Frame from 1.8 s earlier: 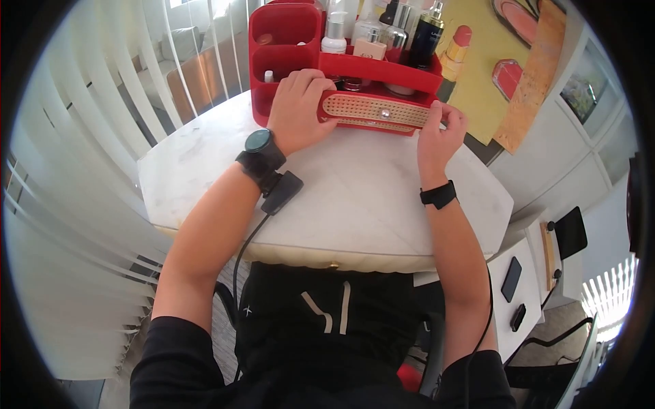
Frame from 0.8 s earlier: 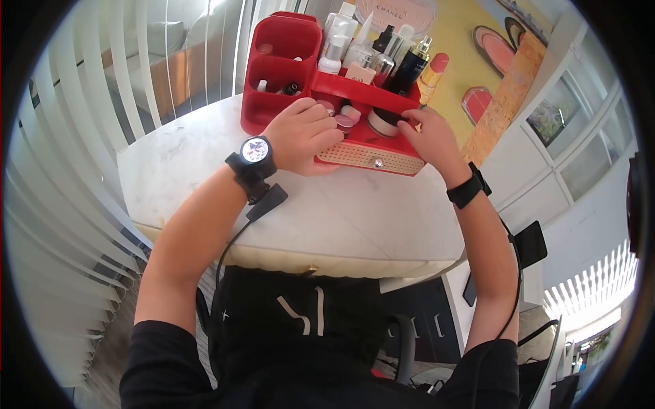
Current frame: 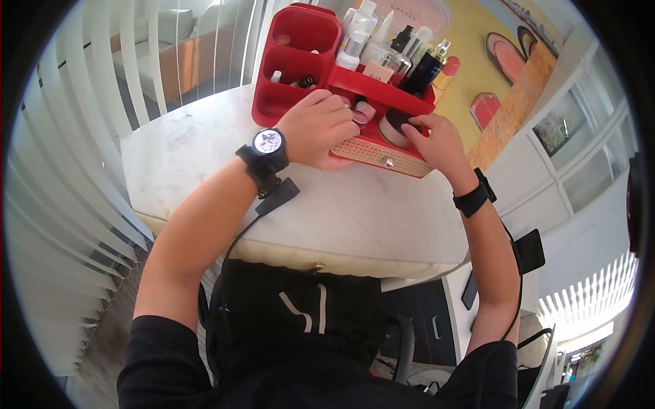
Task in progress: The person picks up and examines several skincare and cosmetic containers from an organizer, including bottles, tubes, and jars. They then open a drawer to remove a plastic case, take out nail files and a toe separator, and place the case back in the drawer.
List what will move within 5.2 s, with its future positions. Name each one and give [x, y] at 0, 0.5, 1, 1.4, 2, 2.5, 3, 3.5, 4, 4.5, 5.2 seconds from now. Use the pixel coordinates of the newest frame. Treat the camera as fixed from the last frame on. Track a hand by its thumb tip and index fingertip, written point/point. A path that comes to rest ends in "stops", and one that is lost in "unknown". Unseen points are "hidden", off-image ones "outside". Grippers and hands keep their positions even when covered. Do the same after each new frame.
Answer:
red drawer with woven cane front: [382, 151] [391, 150] [389, 147] [389, 145] [393, 149] [392, 153] [372, 146] [390, 142] [389, 151] [393, 152] [391, 133]
large cream-colored glass jar: [393, 131] [396, 132] [432, 141] [396, 224] [412, 217] stops
round black jar lid: [399, 122] [401, 125] [448, 125] [403, 213] [416, 211] stops
small blue jar with silver lid: [358, 118] [358, 118] [358, 118] [358, 118] [358, 109] [351, 108] [382, 161] [363, 191] stops
shiny silver jar: [344, 100] [344, 100] [344, 100] [344, 100] [344, 100] [344, 100] [344, 100] [344, 100] [348, 103] [352, 105] [348, 212]
left hand: [348, 155]/[351, 133] [352, 155]/[354, 132] [352, 154]/[355, 128] [350, 153]/[354, 127] [355, 153]/[354, 127] [355, 158]/[356, 132] [356, 157]/[357, 129] [356, 157]/[356, 130] [356, 157]/[358, 131] [357, 158]/[359, 135] [347, 142]/[348, 117]
right hand: [405, 128]/[413, 123] [390, 136]/[407, 118] [439, 145]/[451, 114] [397, 230]/[409, 202] [362, 114]/[365, 103] [357, 116]/[361, 108] [392, 162]/[399, 147] [378, 171]/[382, 168] [350, 110]/[347, 101] [355, 113]/[362, 97] [362, 221]/[365, 212]

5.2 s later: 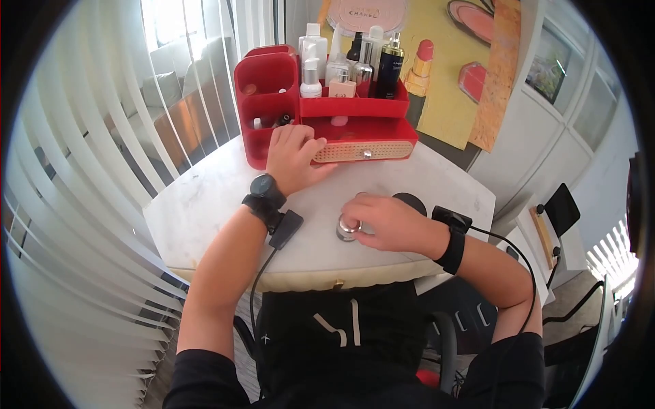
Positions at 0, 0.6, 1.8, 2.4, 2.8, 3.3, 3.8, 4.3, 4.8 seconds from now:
large cream-colored glass jar: [408, 206] [399, 221] [329, 150] [333, 159] stops
round black jar lid: [409, 201] [404, 209] [342, 142] [346, 150] stops
left hand: [330, 164]/[321, 142] [328, 152]/[332, 144] [330, 151]/[322, 130] [323, 145]/[333, 136] [318, 144]/[333, 138] [310, 138]/[337, 148] [314, 138]/[336, 139] [311, 137]/[338, 148] [309, 137]/[338, 150]
right hand: [360, 234]/[358, 225] [398, 226]/[404, 196] [339, 138]/[342, 124] [338, 149]/[342, 135] [335, 154]/[342, 134] [334, 165]/[338, 130] [335, 163]/[341, 129] [336, 166]/[339, 129] [340, 168]/[338, 131]

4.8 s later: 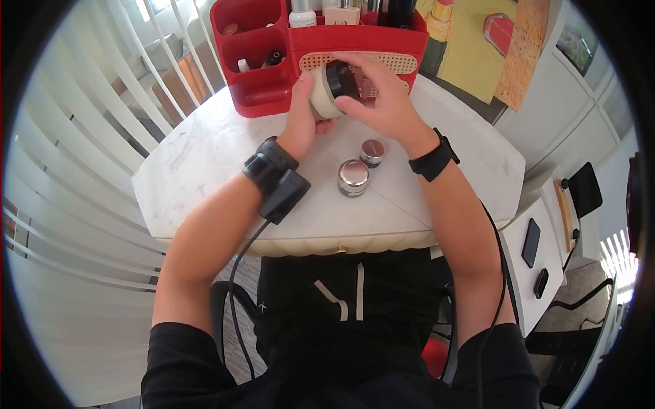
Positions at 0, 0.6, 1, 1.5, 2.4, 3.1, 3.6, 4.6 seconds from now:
large cream-colored glass jar: [324, 92] [328, 96] [325, 97] [327, 98] [329, 91] [325, 97] [343, 93] [339, 92]
round black jar lid: [343, 83] [345, 87] [342, 86] [344, 88] [364, 65] [340, 83] [364, 89] [356, 83]
left hand: [300, 68]/[340, 85] [305, 69]/[346, 89] [302, 68]/[348, 88] [305, 68]/[348, 89] [298, 69]/[350, 91] [303, 70]/[347, 89] [347, 99]/[333, 69] [332, 85]/[340, 75]
right hand: [341, 105]/[337, 59] [341, 104]/[339, 61] [348, 110]/[335, 60] [347, 108]/[338, 63] [371, 79]/[363, 34] [336, 101]/[341, 57] [358, 66]/[359, 68] [359, 71]/[353, 65]

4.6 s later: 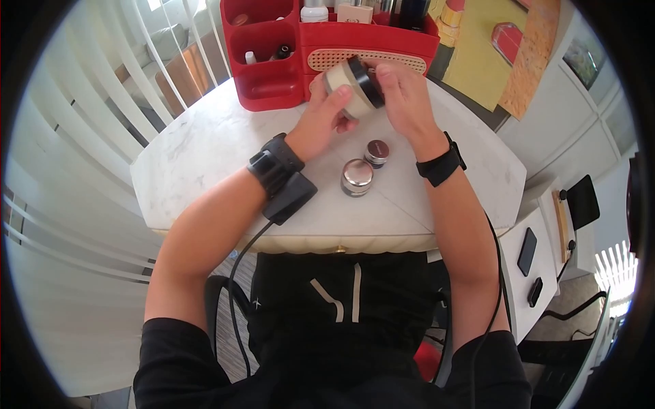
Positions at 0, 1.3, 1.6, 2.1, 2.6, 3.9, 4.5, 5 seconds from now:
large cream-colored glass jar: [348, 90] [347, 86] [341, 96] [335, 88] [331, 94] [329, 92] [338, 97] [352, 89]
round black jar lid: [366, 82] [369, 81] [362, 87] [353, 76] [350, 87] [347, 82] [353, 89] [372, 80]
left hand: [343, 82]/[349, 73] [363, 108]/[339, 60] [320, 65]/[363, 88] [315, 60]/[355, 83] [313, 58]/[356, 92] [310, 58]/[357, 96] [320, 61]/[357, 107] [370, 106]/[345, 65]
right hand: [371, 70]/[363, 64] [363, 73]/[364, 55] [355, 102]/[347, 55] [348, 94]/[347, 48] [366, 109]/[338, 73] [355, 104]/[336, 66] [355, 91]/[335, 57] [379, 62]/[362, 45]

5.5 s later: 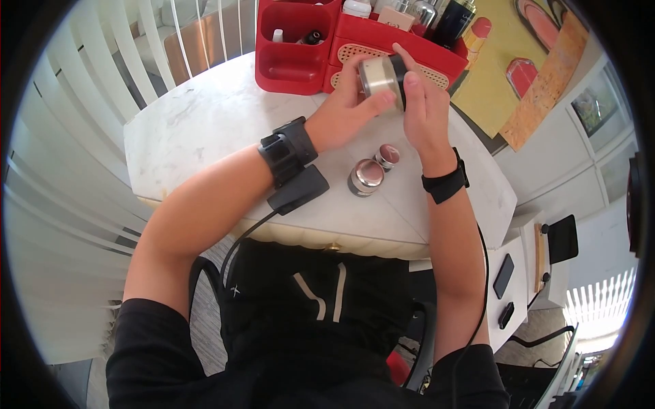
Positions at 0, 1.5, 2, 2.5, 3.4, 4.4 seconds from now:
large cream-colored glass jar: [379, 84] [375, 84] [371, 87] [379, 83] [379, 89] [451, 142]
round black jar lid: [399, 82] [396, 84] [394, 87] [400, 83] [400, 74] [454, 138]
left hand: [392, 99]/[370, 60] [383, 87]/[371, 57] [374, 76]/[378, 71] [394, 112]/[376, 53] [382, 90]/[378, 62] [371, 183]/[368, 152]
right hand: [407, 72]/[396, 51] [399, 72]/[392, 71] [394, 83]/[399, 59] [408, 73]/[399, 63] [399, 76]/[399, 57] [404, 149]/[404, 135]

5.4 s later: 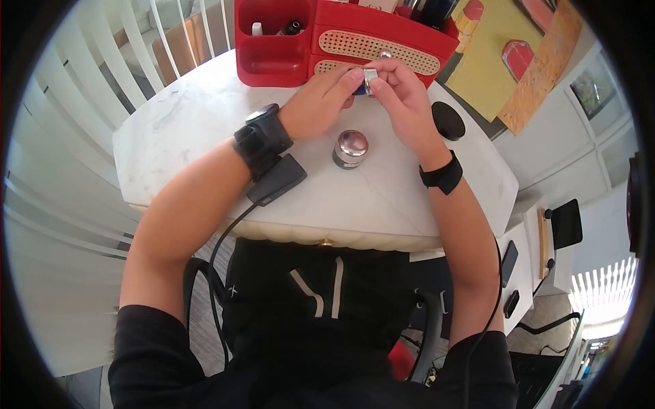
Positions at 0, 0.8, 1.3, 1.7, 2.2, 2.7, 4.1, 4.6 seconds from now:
small blue jar with silver lid: [364, 82] [356, 86] [354, 84] [353, 82] [353, 82] [367, 89] [385, 100] [410, 115]
left hand: [355, 70]/[353, 94] [345, 62]/[345, 101] [345, 60]/[353, 101] [342, 55]/[348, 99] [342, 57]/[346, 102] [368, 104]/[360, 84] [372, 131]/[369, 101] [338, 171]/[350, 138]
right hand: [367, 85]/[365, 70] [362, 87]/[364, 70] [359, 89]/[364, 68] [364, 94]/[361, 73] [364, 94]/[361, 70] [373, 76]/[371, 82] [381, 90]/[399, 98] [401, 101]/[417, 100]

